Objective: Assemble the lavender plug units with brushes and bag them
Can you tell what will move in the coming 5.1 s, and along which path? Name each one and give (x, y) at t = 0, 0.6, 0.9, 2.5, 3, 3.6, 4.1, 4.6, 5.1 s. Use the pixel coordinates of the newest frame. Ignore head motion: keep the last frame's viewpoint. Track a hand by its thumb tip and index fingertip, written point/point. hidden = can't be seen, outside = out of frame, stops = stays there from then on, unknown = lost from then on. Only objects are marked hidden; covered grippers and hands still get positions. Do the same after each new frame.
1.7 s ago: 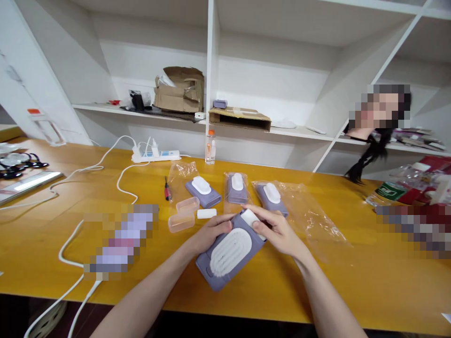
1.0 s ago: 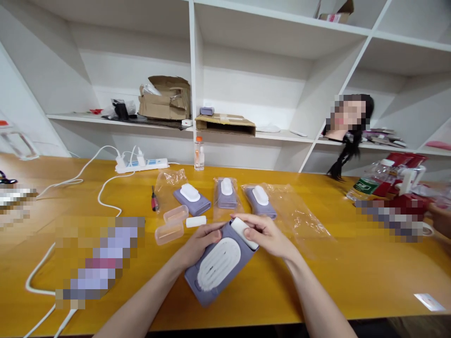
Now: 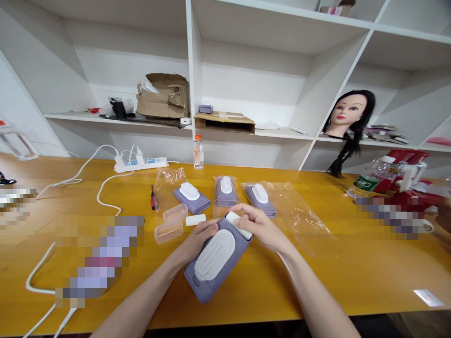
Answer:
lavender unit with white brush: (217, 258) (218, 261) (215, 259) hidden (179, 210) (205, 240) (215, 248) stops
white roller insert: (238, 224) (238, 226) (238, 227) hidden (170, 174) (221, 201) (234, 216) stops
translucent pink cap: (168, 231) (168, 231) (168, 231) hidden (174, 255) (239, 200) (236, 212) (240, 209) (235, 212)
left hand: (221, 225)/(230, 225) (222, 226)/(228, 235) (219, 226)/(229, 227) unknown
right hand: (234, 221)/(229, 215) (232, 221)/(233, 219) (234, 224)/(232, 219) (186, 233)/(180, 230) (186, 254)/(179, 248) (246, 211)/(243, 193) (246, 219)/(238, 205) (252, 216)/(244, 203) (242, 218)/(235, 205)

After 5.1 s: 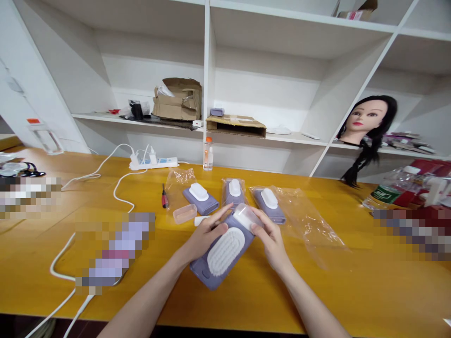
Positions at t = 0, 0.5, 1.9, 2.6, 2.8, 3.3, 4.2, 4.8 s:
lavender unit with white brush: (224, 250) (224, 251) hidden (306, 266) (302, 271) (302, 276) (305, 275) (307, 288)
translucent pink cap: (247, 216) (245, 217) hidden (325, 236) (319, 243) hidden hidden hidden
clear plastic bag: (312, 223) (312, 223) (306, 218) (319, 216) (322, 219) (335, 213) (327, 218) (318, 224)
right hand: (252, 223)/(246, 209) (248, 228)/(242, 209) (322, 236)/(317, 223) (321, 236)/(321, 243) (324, 232)/(325, 243) (324, 233)/(325, 243) (331, 240)/(328, 246) (334, 239)/(330, 239)

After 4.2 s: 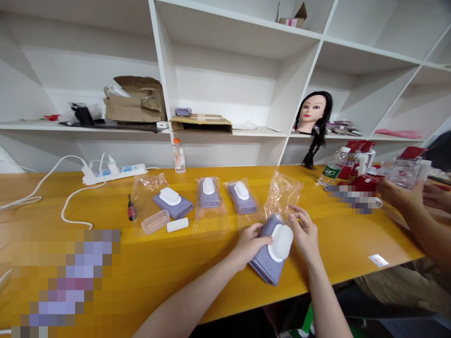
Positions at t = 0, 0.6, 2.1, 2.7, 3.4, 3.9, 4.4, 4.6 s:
lavender unit with white brush: (272, 250) (273, 261) (268, 262) (269, 258) (273, 264) (264, 255) (265, 245) (264, 242)
clear plastic bag: (283, 197) (278, 204) (286, 204) (284, 204) (298, 203) (295, 205) (272, 194) (271, 195)
left hand: (273, 241)/(271, 229) (274, 256)/(278, 233) (272, 255)/(275, 234) (269, 250)/(271, 230) (275, 260)/(274, 223) (262, 243)/(259, 220) (258, 236)/(266, 223) (258, 235)/(264, 220)
right hand: (290, 215)/(289, 221) (293, 215)/(291, 215) (286, 228)/(284, 231) (284, 221)/(281, 225) (280, 220)/(288, 229) (287, 228)/(287, 233) (296, 212)/(297, 205) (291, 211)/(285, 204)

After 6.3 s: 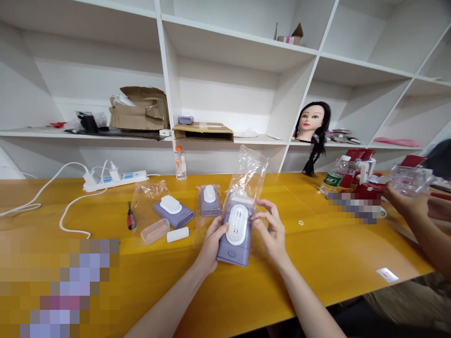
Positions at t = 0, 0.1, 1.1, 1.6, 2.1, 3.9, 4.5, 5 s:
lavender unit with white brush: (236, 231) (238, 231) (240, 237) (252, 223) (241, 210) (277, 213) (272, 214) (268, 215)
clear plastic bag: (246, 184) (245, 188) (244, 202) (253, 201) (241, 215) (281, 226) (278, 225) (274, 225)
left hand: (229, 223)/(229, 215) (230, 224)/(231, 217) (226, 223)/(230, 213) (248, 260)/(232, 205) (236, 236)/(235, 213) (254, 267)/(263, 266) (230, 248)/(240, 246) (166, 218)/(168, 211)
right hand: (258, 217)/(256, 217) (266, 210)/(265, 203) (247, 218)/(243, 215) (257, 217)/(252, 213) (244, 231)/(250, 207) (282, 211)/(281, 211) unknown

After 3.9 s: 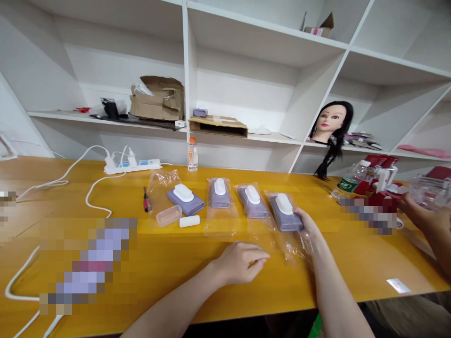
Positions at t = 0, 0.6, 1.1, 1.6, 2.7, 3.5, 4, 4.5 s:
lavender unit with white brush: (186, 199) (186, 199) (186, 199) (186, 199) (185, 198) (178, 190) (203, 227) hidden
white roller insert: (190, 222) (190, 222) (190, 222) (185, 221) (200, 196) (195, 208) (243, 199) (239, 207)
left hand: (262, 260)/(271, 260) (241, 239)/(250, 239) (179, 206)/(181, 199) (175, 211)/(177, 207) (184, 199)/(180, 197) (174, 194)/(178, 188) (199, 215)/(206, 208) unknown

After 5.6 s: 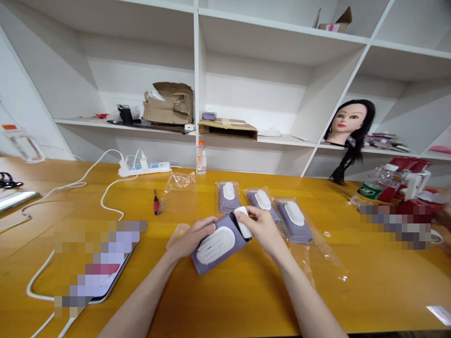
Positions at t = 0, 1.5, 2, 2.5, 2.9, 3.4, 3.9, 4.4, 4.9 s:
lavender unit with white brush: (219, 243) (222, 244) (226, 245) (226, 241) (187, 204) (190, 206) (198, 224) (215, 236) (217, 236)
white roller insert: (243, 223) (244, 229) (248, 223) (240, 205) hidden hidden hidden (236, 212) (236, 209)
translucent pink cap: (177, 235) (177, 235) (177, 235) (177, 235) (184, 243) (194, 252) (232, 220) (244, 205) (239, 207)
left hand: (217, 225)/(224, 227) (218, 227)/(224, 223) (222, 225)/(224, 237) (222, 219)/(226, 223) (178, 200)/(189, 196) (181, 199)/(192, 198) (193, 207)/(196, 213) (212, 217)/(207, 229) (213, 216)/(209, 228)
right hand: (237, 212)/(236, 220) (240, 223)/(243, 233) (251, 205)/(237, 219) (247, 216)/(236, 206) (208, 247)/(196, 235) (192, 273)/(189, 257) (245, 223)/(230, 210) (255, 208)/(242, 195) (238, 209)/(234, 199)

